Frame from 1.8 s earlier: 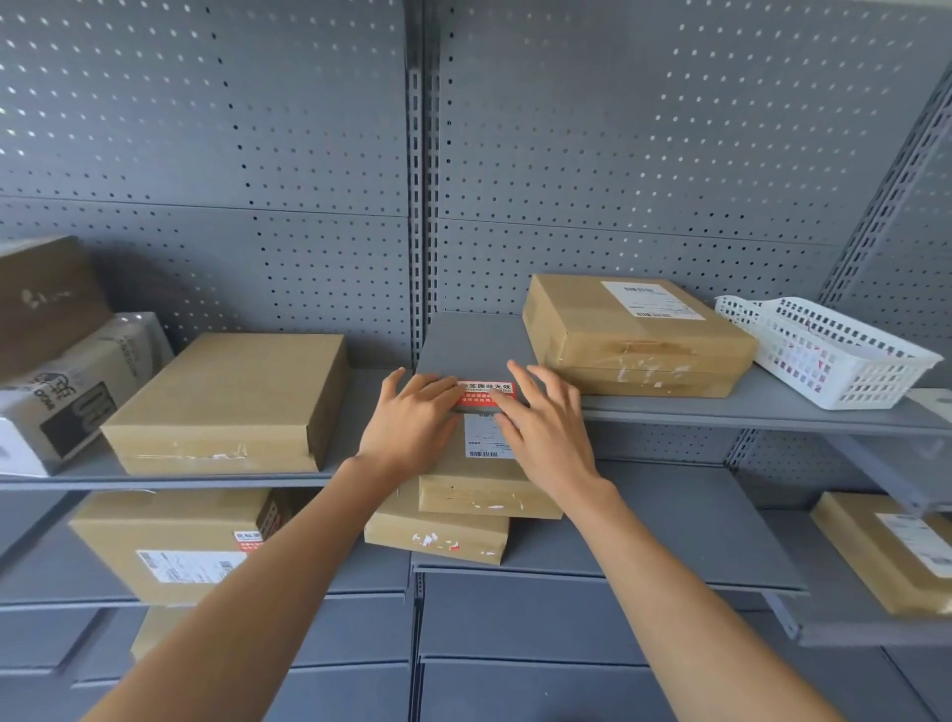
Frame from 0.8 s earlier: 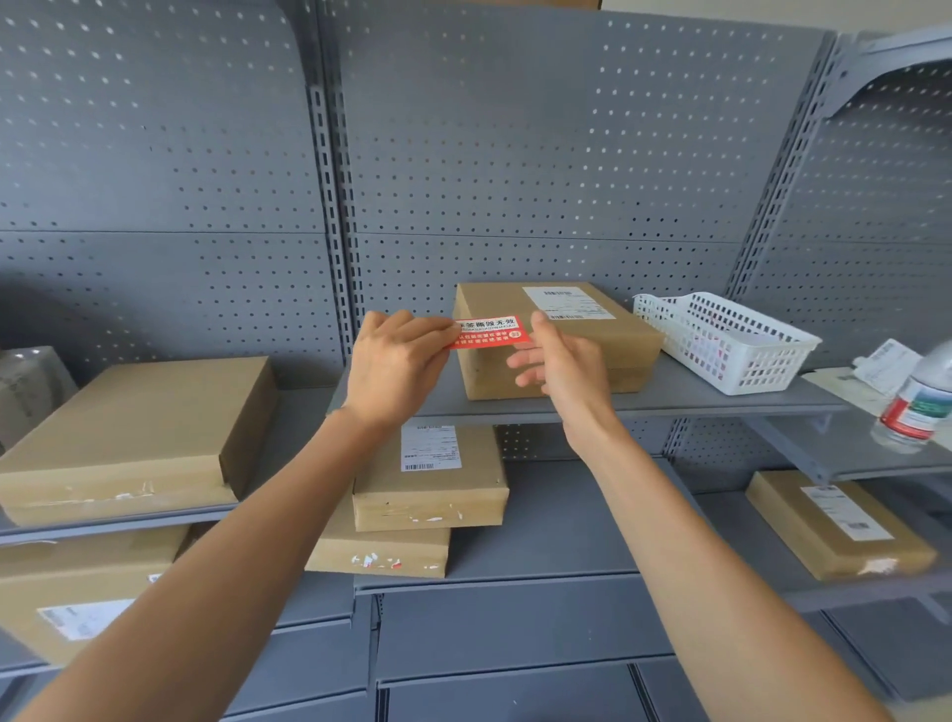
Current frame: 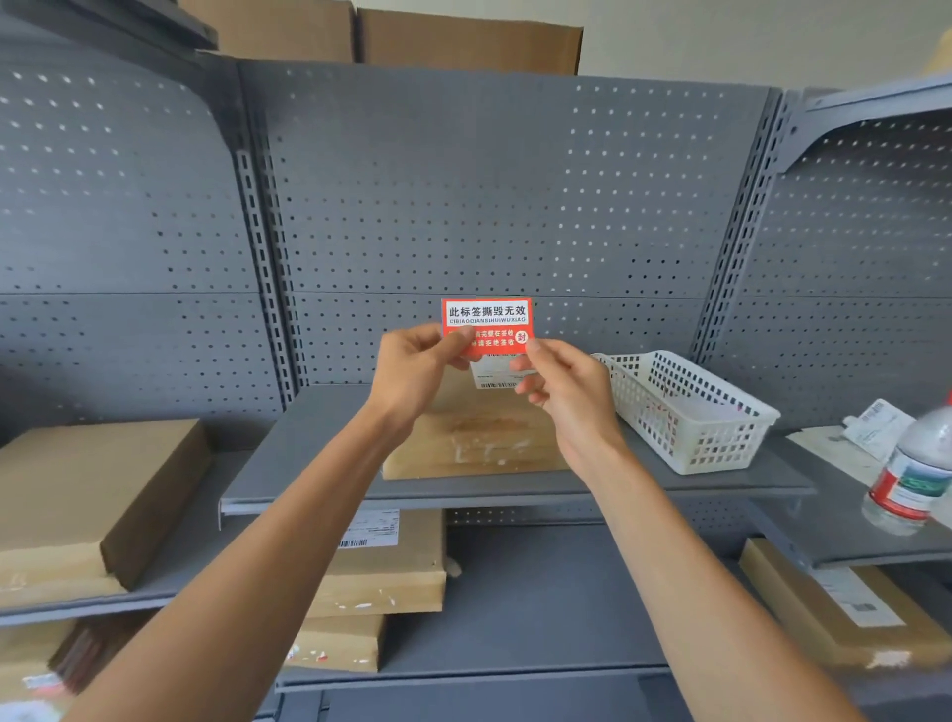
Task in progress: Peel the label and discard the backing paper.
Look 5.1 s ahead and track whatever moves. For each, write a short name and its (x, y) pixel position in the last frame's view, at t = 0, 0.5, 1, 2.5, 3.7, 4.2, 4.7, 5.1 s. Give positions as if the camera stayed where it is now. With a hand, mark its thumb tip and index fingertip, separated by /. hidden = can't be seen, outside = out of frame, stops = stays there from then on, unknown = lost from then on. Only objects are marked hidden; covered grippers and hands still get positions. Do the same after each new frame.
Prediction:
red and white sticker label: (486, 326) (464, 307) (465, 310) (498, 290) (491, 289) (478, 285) (444, 300) (445, 316)
red-edged white backing paper: hidden hidden hidden hidden hidden (509, 295) (538, 309) (554, 307)
left hand: (465, 325)/(477, 345) (444, 309)/(454, 322) (446, 316)/(455, 324) (490, 291)/(499, 298) (479, 287)/(485, 305) (449, 286)/(461, 298) (398, 295)/(413, 305) (402, 303)/(414, 320)
right hand: (532, 346)/(519, 351) (512, 334)/(499, 333) (507, 330)/(494, 330) (509, 296)/(494, 299) (509, 307)/(499, 309) (535, 313)/(525, 315) (581, 329)/(573, 323) (597, 329)/(587, 323)

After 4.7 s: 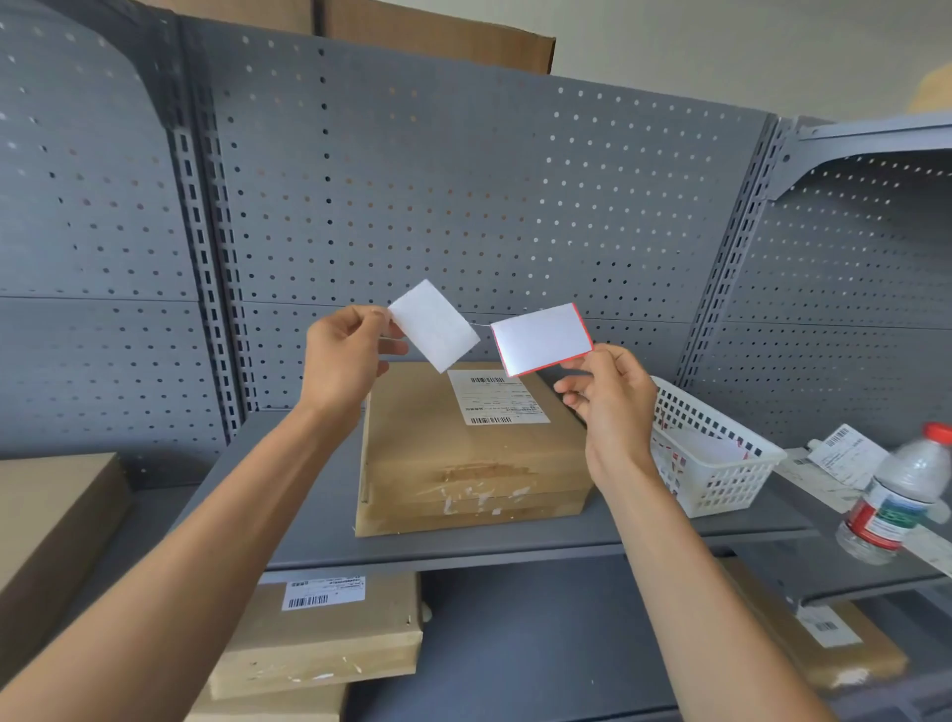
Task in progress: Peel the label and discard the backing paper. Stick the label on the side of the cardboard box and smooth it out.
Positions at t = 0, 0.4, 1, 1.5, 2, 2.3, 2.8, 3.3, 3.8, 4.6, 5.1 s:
red and white sticker label: (433, 325) (434, 343) (425, 366) (447, 334) (533, 348) (576, 365) (597, 381) (590, 401) (557, 408) (519, 467) (493, 519)
red-edged white backing paper: (541, 338) (559, 336) (624, 285) (731, 293) (764, 370) (729, 423) (725, 454) hidden hidden hidden hidden
left hand: (377, 317)/(396, 329) (382, 326)/(397, 346) (385, 329)/(393, 346) (410, 310)/(419, 325) (500, 327)/(509, 343) (545, 340)/(552, 358) (567, 355)/(575, 373) (607, 393)/(583, 413) (555, 423)/(541, 425) (472, 466)/(474, 480) (455, 525)/(459, 531)
right hand: (589, 362)/(580, 355) (606, 363)/(596, 355) (668, 318)/(659, 307) (762, 319)/(755, 309) (789, 396)/(781, 387) (761, 441)/(757, 453) (775, 435)/(792, 449) (617, 378)/(610, 411) (607, 410)/(599, 425) (564, 482)/(556, 487) (537, 526)/(531, 536)

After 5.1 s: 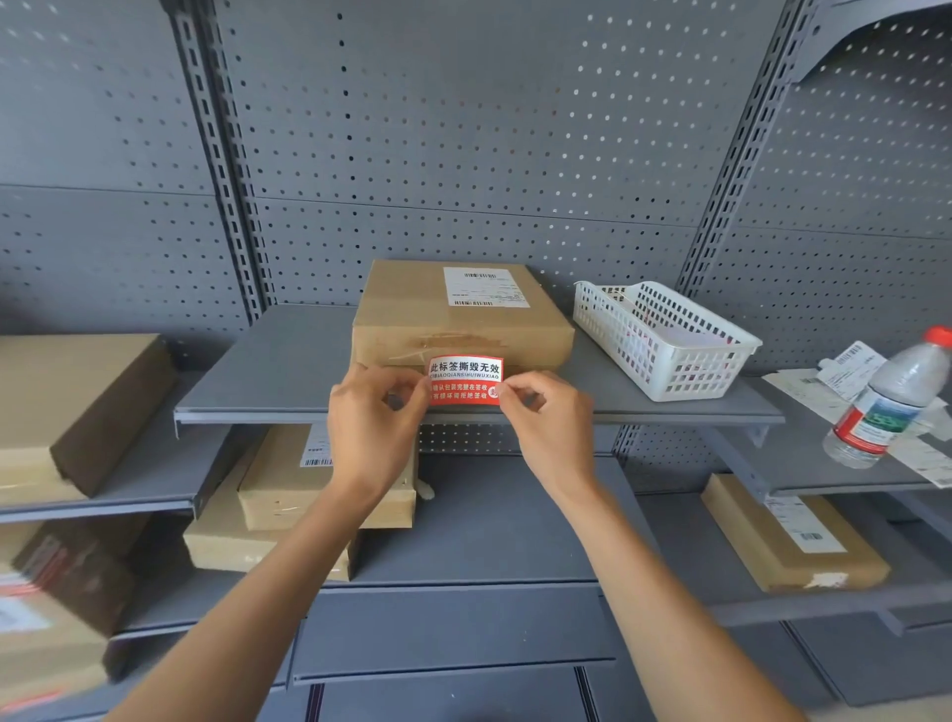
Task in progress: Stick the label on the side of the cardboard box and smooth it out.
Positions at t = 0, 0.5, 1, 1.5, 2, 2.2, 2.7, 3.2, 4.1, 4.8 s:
red and white sticker label: (464, 380) (460, 369) (459, 366) (458, 363) (456, 363) (455, 363) (458, 331) (462, 329) (461, 314) (459, 309)
left hand: (428, 379)/(431, 385) (421, 365)/(424, 372) (417, 363)/(421, 376) (417, 357)/(423, 374) (389, 341)/(373, 342) (407, 326)/(366, 297) (441, 293)/(398, 272) (426, 288)/(404, 271) (419, 280)/(390, 244) (425, 291)/(390, 231)
right hand: (505, 390)/(498, 397) (496, 378)/(493, 388) (494, 375)/(492, 386) (491, 368)/(497, 387) (506, 354)/(527, 354) (498, 339)/(545, 306) (467, 299)/(519, 275) (504, 288)/(523, 279) (515, 279)/(532, 256) (484, 295)/(532, 243)

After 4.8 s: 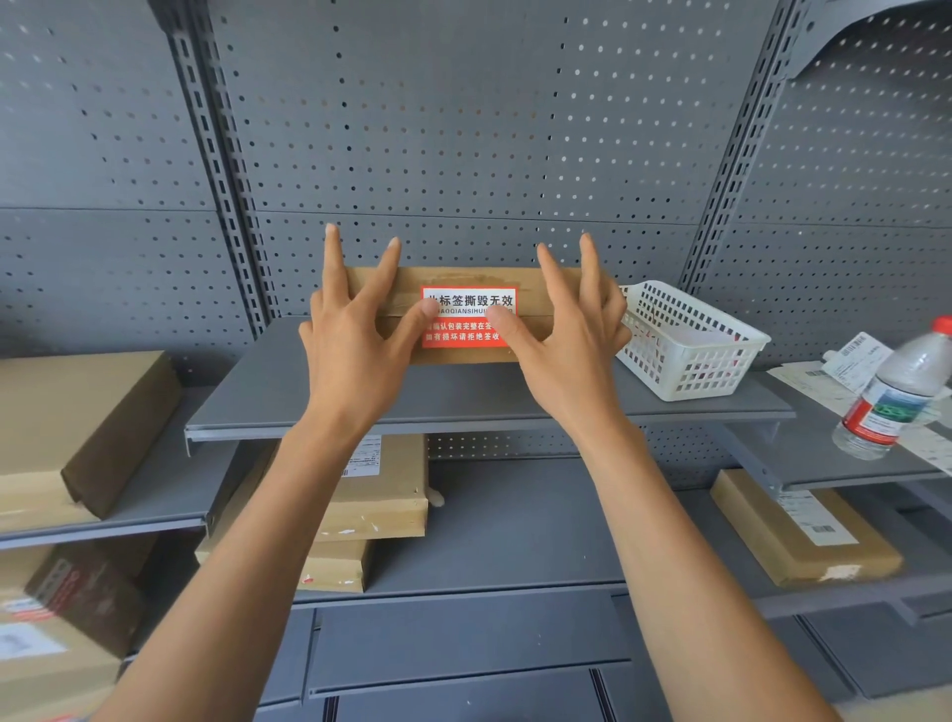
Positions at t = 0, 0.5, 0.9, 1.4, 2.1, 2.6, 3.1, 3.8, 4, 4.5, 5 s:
red and white sticker label: (469, 317) (466, 314) (468, 315) (465, 318) (467, 320) (465, 327) (462, 323) (460, 326) (457, 330) (459, 332) (449, 335)
taped cardboard box with shipping label: (470, 314) (469, 312) (471, 314) (469, 316) (470, 319) (468, 324) (465, 322) (463, 323) (460, 327) (462, 329) (452, 330)
left hand: (435, 301)/(397, 241) (434, 313)/(386, 236) (431, 331)/(386, 241) (442, 341)/(386, 243) (427, 306)/(383, 240) (461, 355)/(380, 248) (437, 347)/(366, 232) (424, 321)/(386, 249) (423, 341)/(386, 255) (418, 306)/(382, 258) (428, 295)/(389, 266)
right hand: (493, 303)/(539, 249) (509, 302)/(540, 246) (512, 318)/(540, 251) (490, 339)/(535, 250) (510, 310)/(526, 260) (474, 353)/(520, 262) (494, 348)/(530, 260) (509, 327)/(522, 268) (500, 340)/(515, 271) (495, 315)/(519, 268) (469, 299)/(503, 278)

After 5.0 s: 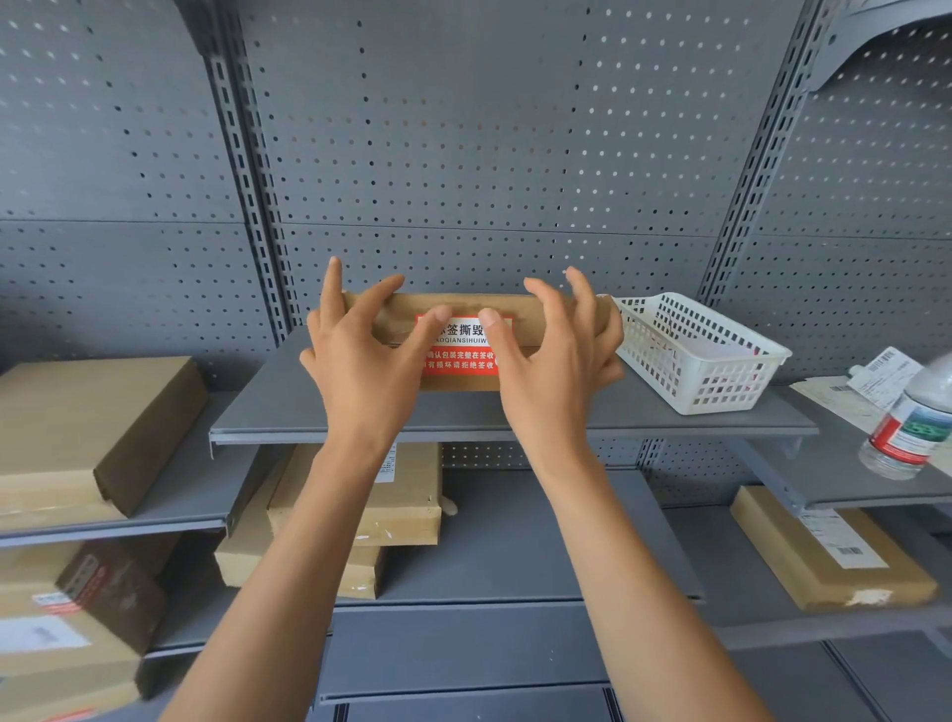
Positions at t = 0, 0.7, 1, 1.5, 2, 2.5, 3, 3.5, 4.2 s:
red and white sticker label: (466, 345) (468, 351) (472, 353) (478, 346) (482, 350) (488, 341) (488, 345) (488, 353) (475, 388)
taped cardboard box with shipping label: (469, 341) (471, 345) (475, 347) (481, 342) (486, 346) (491, 338) (491, 342) (491, 348) (478, 349)
left hand: (446, 306)/(408, 278) (468, 306)/(424, 298) (445, 309)/(425, 296) (444, 320)/(414, 279) (488, 347)/(424, 278) (450, 348)/(415, 267) (450, 377)/(421, 274) (446, 365)/(424, 286) (437, 410)/(422, 333)
right hand: (485, 311)/(520, 290) (479, 309)/(529, 291) (516, 308)/(531, 293) (508, 319)/(542, 284) (482, 337)/(547, 276) (525, 338)/(558, 277) (529, 371)/(568, 277) (533, 373)/(566, 290) (531, 422)/(535, 339)

